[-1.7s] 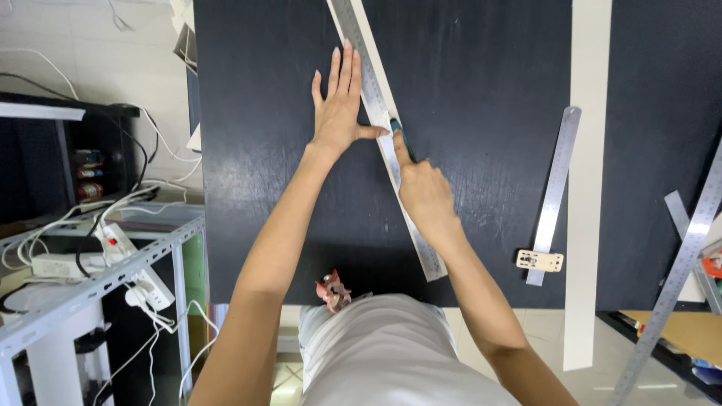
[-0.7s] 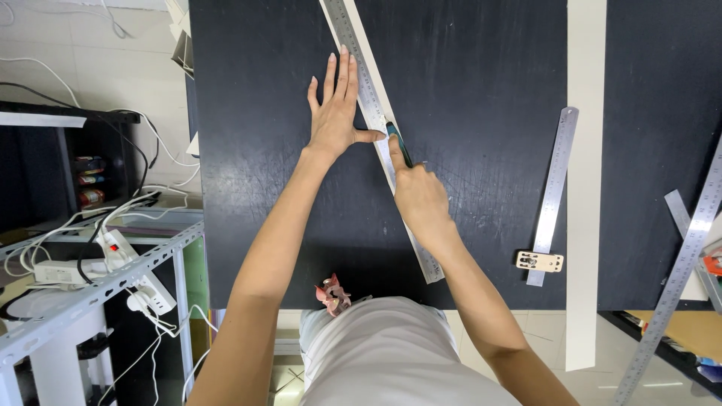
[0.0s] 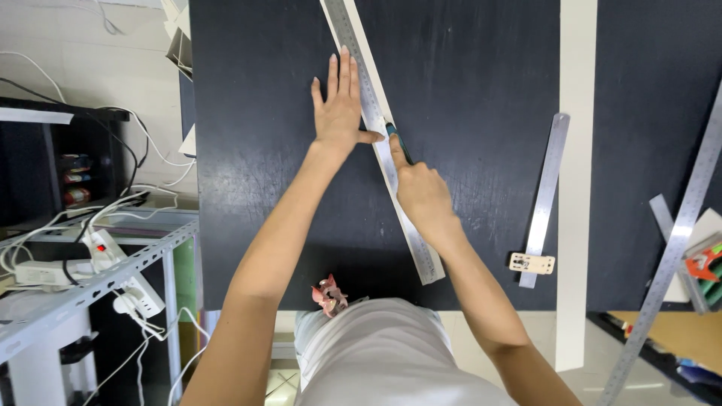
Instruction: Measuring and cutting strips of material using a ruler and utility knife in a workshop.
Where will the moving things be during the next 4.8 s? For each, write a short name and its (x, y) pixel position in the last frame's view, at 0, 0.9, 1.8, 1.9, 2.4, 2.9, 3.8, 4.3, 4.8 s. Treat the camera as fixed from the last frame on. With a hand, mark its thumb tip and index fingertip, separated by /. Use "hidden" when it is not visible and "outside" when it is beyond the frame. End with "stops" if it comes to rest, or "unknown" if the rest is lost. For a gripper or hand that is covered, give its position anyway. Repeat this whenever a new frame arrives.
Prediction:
blue and black utility knife: (398, 143) outside outside outside outside (420, 153) (370, 65) (368, 0) outside
medium steel ruler: (380, 135) (380, 129) (376, 117) (379, 126) (380, 127) (378, 118) (379, 121) (374, 117) (374, 114)
right hand: (421, 180)/(395, 137) outside outside outside (362, 22)/outside (430, 160)/(414, 133) (387, 92)/(366, 56) (384, 37)/outside outside

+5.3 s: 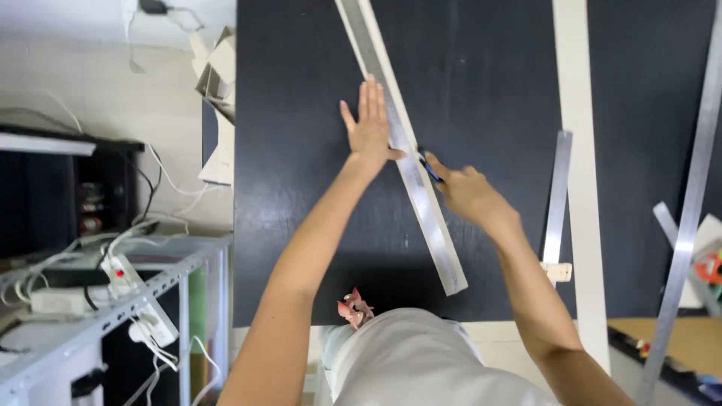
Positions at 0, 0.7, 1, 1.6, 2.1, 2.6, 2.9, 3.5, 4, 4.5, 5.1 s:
blue and black utility knife: (430, 168) (480, 304) (477, 304) (481, 305) stops
medium steel ruler: (399, 138) (429, 227) (431, 233) (433, 236) (437, 239) (438, 241) stops
left hand: (401, 160)/(377, 88) (433, 252)/(415, 192) (434, 250)/(417, 193) (435, 249)/(417, 194) (439, 251)/(420, 196) stops
right hand: (443, 183)/(428, 153) (485, 320)/(486, 296) (486, 329)/(484, 302) (487, 331)/(484, 304) (498, 338)/(479, 301) (496, 345)/(477, 302) stops

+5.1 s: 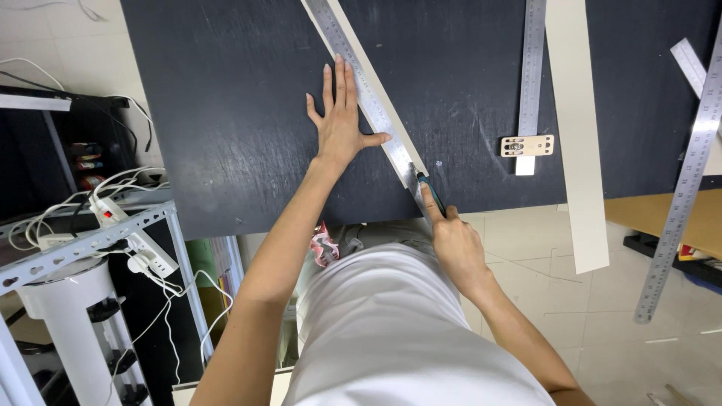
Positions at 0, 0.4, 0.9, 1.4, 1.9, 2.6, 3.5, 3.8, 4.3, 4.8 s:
blue and black utility knife: (432, 193) (431, 192) (426, 183) (366, 74) (391, 134) (345, 49) (342, 37) (344, 52) (437, 202) outside
medium steel ruler: (384, 129) (383, 128) (384, 126) (379, 124) (383, 122) (380, 121) (376, 122) (380, 129) (378, 119) (374, 114)
left hand: (392, 143)/(345, 67) (393, 142)/(344, 67) (387, 144)/(348, 66) (385, 141)/(348, 66) (380, 132)/(350, 66) (385, 142)/(349, 69) (386, 146)/(348, 70) stops
right hand: (451, 229)/(427, 186) (450, 229)/(427, 186) (458, 223)/(429, 182) (377, 95)/(364, 59) (420, 165)/(391, 128) (356, 70)/(342, 35) (363, 69)/(347, 28) (363, 76)/(344, 40) (452, 207)/(432, 184) (337, 24)/outside

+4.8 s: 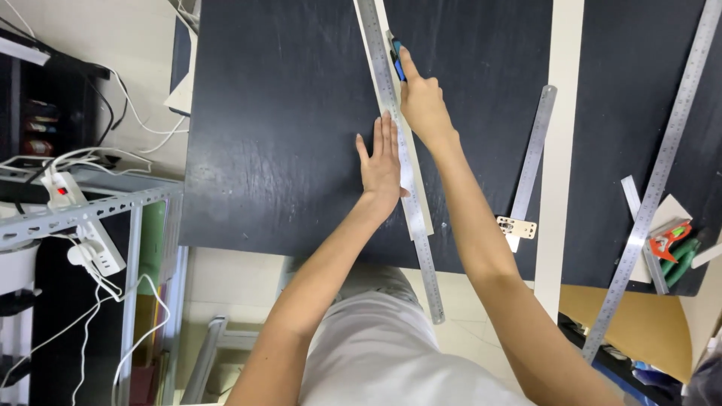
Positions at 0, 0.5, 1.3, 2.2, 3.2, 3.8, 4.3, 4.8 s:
blue and black utility knife: (397, 61) (420, 168) (437, 157) (480, 281) (521, 246) (518, 234) (514, 205) (519, 213)
medium steel ruler: (404, 164) (407, 174) (418, 179) (433, 194) (528, 149) (521, 155) (543, 176) (557, 175)
medium-width cream strip: (398, 96) (398, 96) (398, 96) (412, 93) (400, 117) (356, 192) (348, 180) (324, 161)
left hand: (405, 195)/(394, 124) (405, 192)/(395, 124) (406, 197)/(396, 126) (411, 195)/(397, 122) (398, 186)/(411, 153) (413, 226)/(405, 199) (329, 151)/(314, 123) (191, 80)/(124, 68)
right hand: (404, 84)/(402, 48) (435, 199)/(421, 161) (421, 184)/(440, 178) (440, 291)/(456, 288) (476, 251)/(492, 243) (481, 247)/(493, 239) (496, 220)/(515, 205) (553, 258)/(556, 252)

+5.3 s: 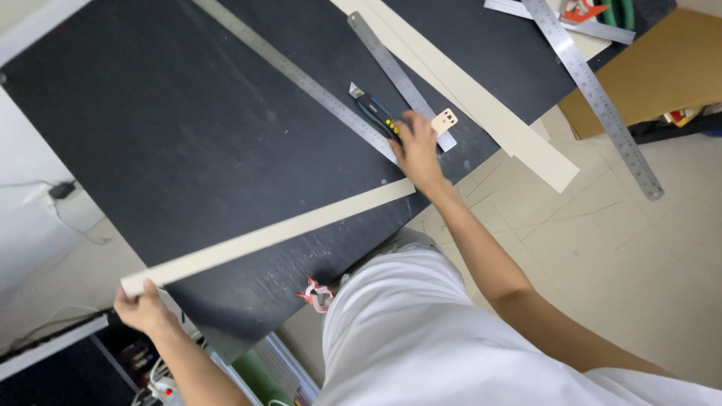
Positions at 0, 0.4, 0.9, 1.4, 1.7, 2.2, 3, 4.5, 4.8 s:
medium steel ruler: (310, 87) (310, 90) (269, 158) (271, 294) (286, 286) (290, 282) (293, 283) (501, 69) (525, 47)
medium-width cream strip: (271, 235) (275, 259) (288, 262) (291, 281) (310, 276) (292, 289) (296, 286) (272, 250) (217, 153)
left hand: (147, 276)/(120, 282) (163, 337)/(141, 348) (162, 335)/(134, 341) (152, 331)/(143, 331) (166, 326)/(147, 331) (154, 335)/(141, 336) (158, 335)/(145, 336) (139, 325)/(129, 326) (141, 307)/(139, 300)
right hand: (391, 140)/(393, 124) (385, 153)/(391, 136) (395, 174)/(391, 162) (379, 245)/(371, 231) (414, 214)/(410, 205) (435, 221)/(440, 222) (436, 221)/(436, 220) (591, 136)/(585, 128) (570, 105)/(585, 96)

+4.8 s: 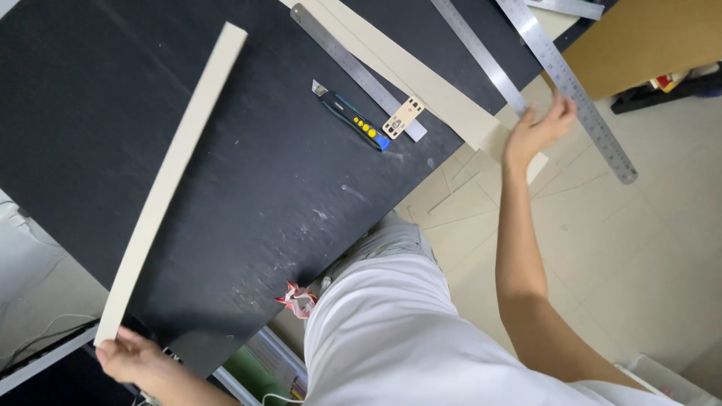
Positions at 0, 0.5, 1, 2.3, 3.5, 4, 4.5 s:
medium steel ruler: (476, 48) (473, 28) stops
medium-width cream strip: (167, 180) (177, 127) (159, 126) stops
wide cream strip: (417, 77) (417, 77) (417, 77) (430, 74) (149, 263) (121, 268) (150, 268)
short steel ruler with stop: (359, 72) (355, 79) (304, 140) (189, 259) (69, 306) (47, 290) (62, 300)
left hand: (101, 348)/(100, 341) (162, 269)/(143, 272) (347, 187)/(324, 152) (185, 219)/(152, 205) (8, 250)/(21, 257) (17, 229)/(6, 220) (55, 226)/(46, 219)
right hand: (531, 104)/(546, 95) (397, 120)/(408, 105) (394, 160)/(387, 149) (476, 115)/(480, 101) (113, 233)/(96, 219) (63, 243)/(53, 218) (99, 247)/(88, 228)

